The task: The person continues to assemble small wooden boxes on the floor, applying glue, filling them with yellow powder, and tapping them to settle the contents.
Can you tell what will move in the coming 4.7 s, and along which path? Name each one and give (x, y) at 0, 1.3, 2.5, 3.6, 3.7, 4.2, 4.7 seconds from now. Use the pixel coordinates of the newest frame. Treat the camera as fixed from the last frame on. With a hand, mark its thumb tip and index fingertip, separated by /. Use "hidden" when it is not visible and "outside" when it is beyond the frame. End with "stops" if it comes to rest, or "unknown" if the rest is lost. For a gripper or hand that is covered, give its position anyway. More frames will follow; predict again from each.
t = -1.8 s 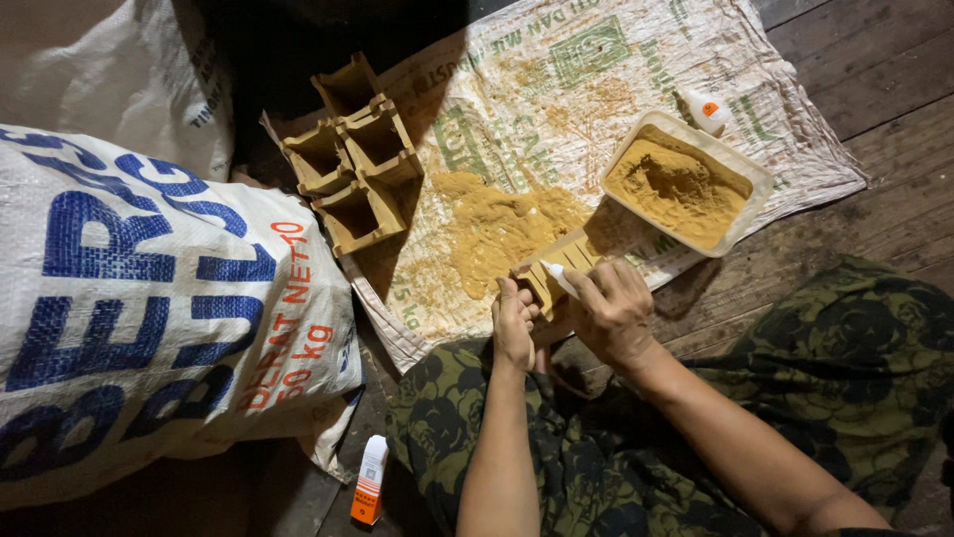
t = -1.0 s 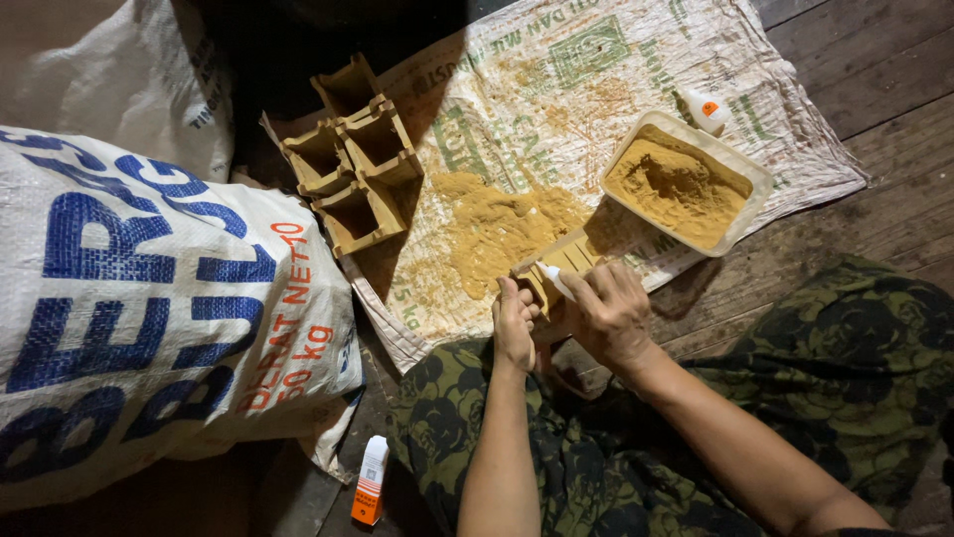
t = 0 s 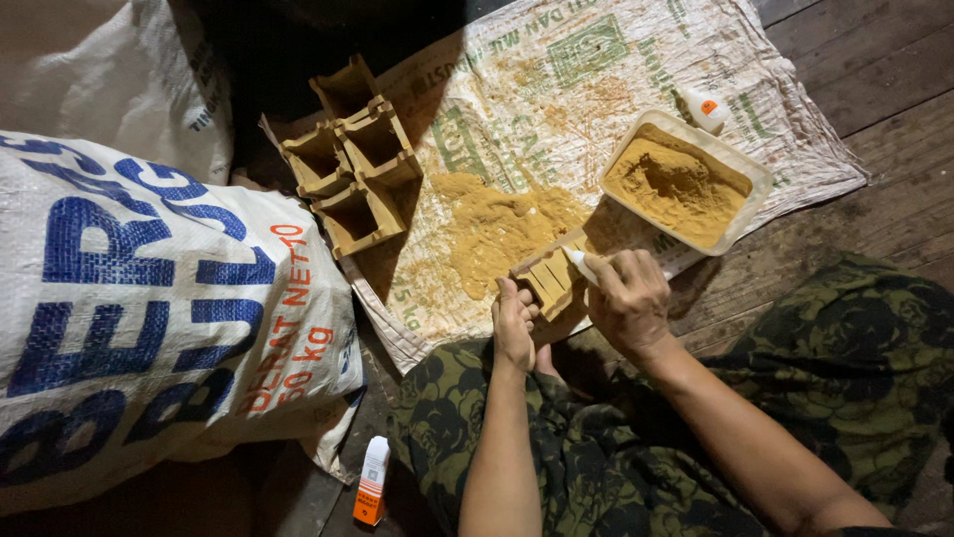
small square wooden box: (552, 279) (553, 279) (557, 276) (556, 279) (556, 279) (552, 283) (515, 280)
small white glue bottle: (584, 267) (593, 263) (605, 258) (600, 261) (579, 273) (570, 278) (733, 241)
left hand: (504, 275)/(520, 305) (502, 273)/(518, 307) (503, 275)/(517, 307) (502, 275)/(521, 307) (500, 275)/(519, 306) (505, 270)/(529, 312) (512, 314)/(491, 280)
right hand: (600, 273)/(588, 268) (608, 267)/(594, 260) (622, 261)/(606, 255) (615, 268)/(605, 253) (595, 279)/(584, 268) (585, 283)/(574, 273) (725, 233)/(730, 218)

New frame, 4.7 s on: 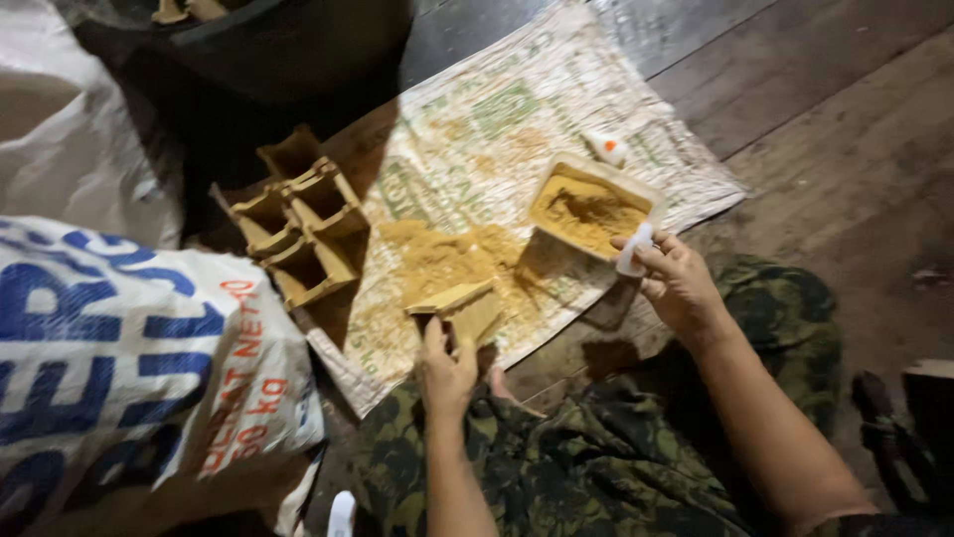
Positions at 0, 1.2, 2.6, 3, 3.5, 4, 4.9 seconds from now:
small square wooden box: (462, 310) (476, 324) (476, 320) (473, 310) (475, 315) (506, 311) (488, 309)
small white glue bottle: (635, 251) (748, 185) (716, 237) (711, 238) stops
left hand: (462, 342)/(440, 313) (421, 321)/(425, 309) (469, 314)/(442, 286) (447, 309)/(429, 291) (456, 317)/(432, 300) (508, 355)/(446, 292) (500, 354)/(444, 290)
right hand: (634, 246)/(638, 234) (765, 188)/(760, 192) (723, 236)/(718, 227) (719, 250)/(715, 222) (526, 354)/(525, 268) (535, 336)/(521, 256) (518, 326)/(518, 305)

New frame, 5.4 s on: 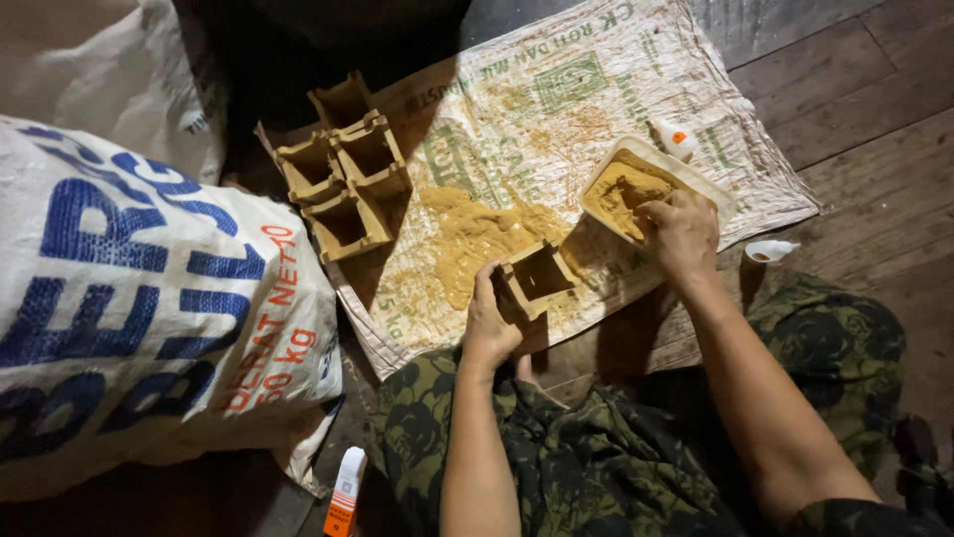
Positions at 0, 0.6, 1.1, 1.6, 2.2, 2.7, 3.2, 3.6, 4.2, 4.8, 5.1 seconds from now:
left hand: (531, 321)/(501, 264) (523, 325)/(500, 250) (524, 324)/(504, 253) (523, 326)/(505, 255) (526, 326)/(509, 258) (523, 327)/(531, 262) (525, 330)/(532, 263) (526, 321)/(532, 259) (526, 321)/(502, 255) stops
right hand: (641, 222)/(642, 214) (595, 245)/(597, 240) (555, 262)/(556, 258) (557, 255)/(558, 244) (634, 225)/(636, 220) (542, 274)/(542, 273) (565, 272)/(549, 269) (554, 283)/(536, 282) (651, 226)/(650, 221) (582, 291)/(583, 290) (588, 288)/(586, 288)

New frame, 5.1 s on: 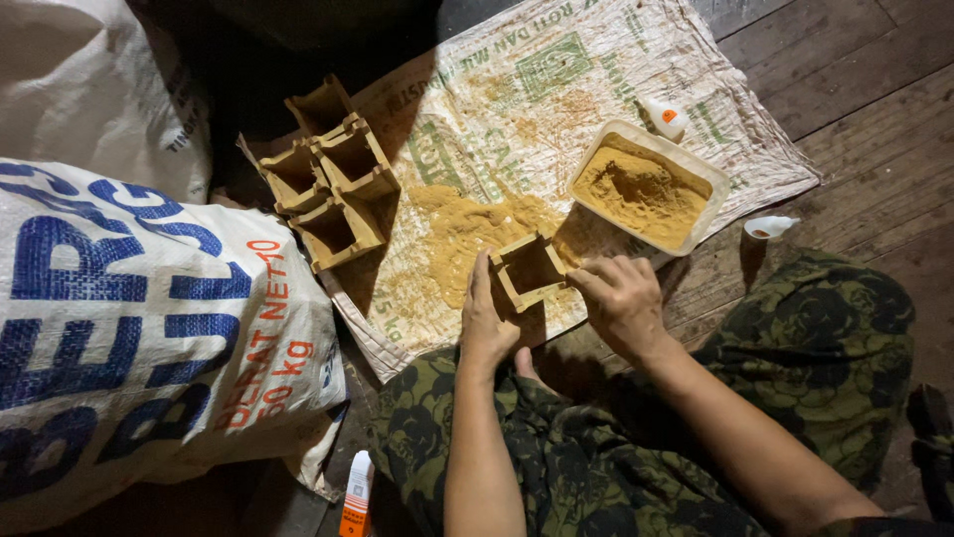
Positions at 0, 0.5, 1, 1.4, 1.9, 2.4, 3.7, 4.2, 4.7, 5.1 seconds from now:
right hand: (581, 279)/(580, 279) (595, 287)/(573, 274) (552, 282)/(557, 261) (644, 226)/(642, 217) (562, 279)/(564, 273) (525, 304)/(530, 294) (647, 217)/(649, 208) (565, 282)/(566, 278) (547, 277)/(552, 269) (709, 249)/(751, 240)

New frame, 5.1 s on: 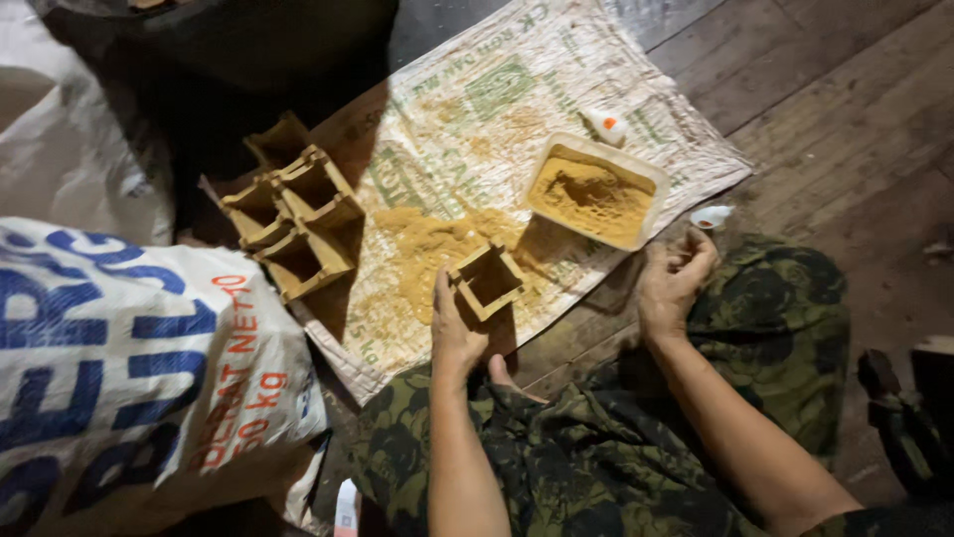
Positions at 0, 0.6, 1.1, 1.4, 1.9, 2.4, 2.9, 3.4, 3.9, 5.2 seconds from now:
small white glue bottle: (710, 218) (712, 214) (577, 287) (573, 299) (566, 301) (560, 301) stops
right hand: (658, 244)/(693, 232) (707, 202)/(713, 213) (578, 299)/(581, 277) (570, 303)/(572, 286) (565, 304)/(564, 288) (559, 304)/(560, 293) (563, 305)/(558, 292) (561, 305)/(555, 293) (558, 309)/(555, 295) (557, 301)/(557, 292)

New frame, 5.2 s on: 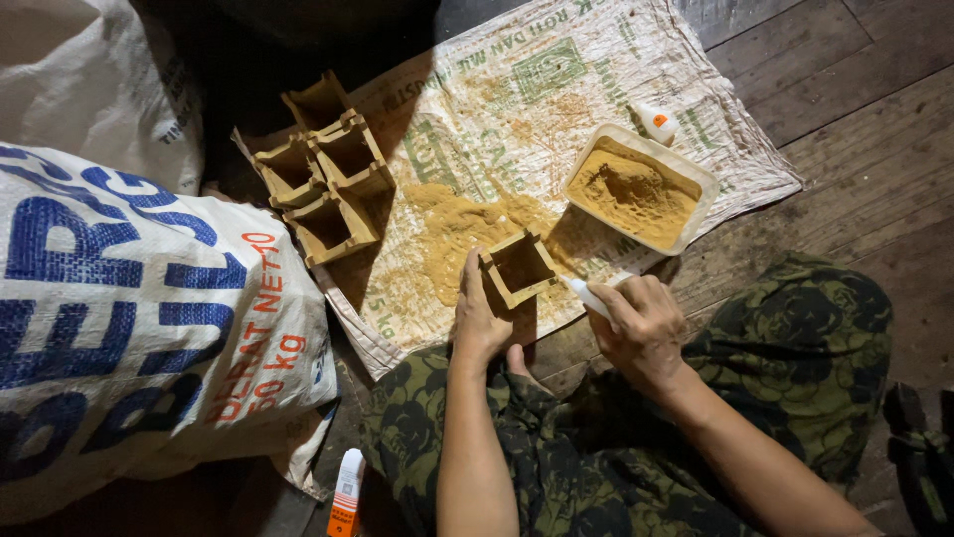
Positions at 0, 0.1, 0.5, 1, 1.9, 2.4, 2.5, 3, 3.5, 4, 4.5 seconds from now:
small white glue bottle: (590, 298) (589, 297) (602, 293) (577, 301) (560, 314) (583, 304) (590, 300) (593, 298) (592, 297) (596, 294) (587, 264)
right hand: (592, 300)/(593, 291) (589, 301)/(590, 290) (602, 301)/(604, 285) (575, 311)/(582, 289) (569, 328)/(570, 311) (576, 315)/(581, 293) (587, 315)/(590, 290) (597, 300)/(593, 287) (597, 300)/(593, 287) (600, 298)/(601, 287) (590, 265)/(590, 255)

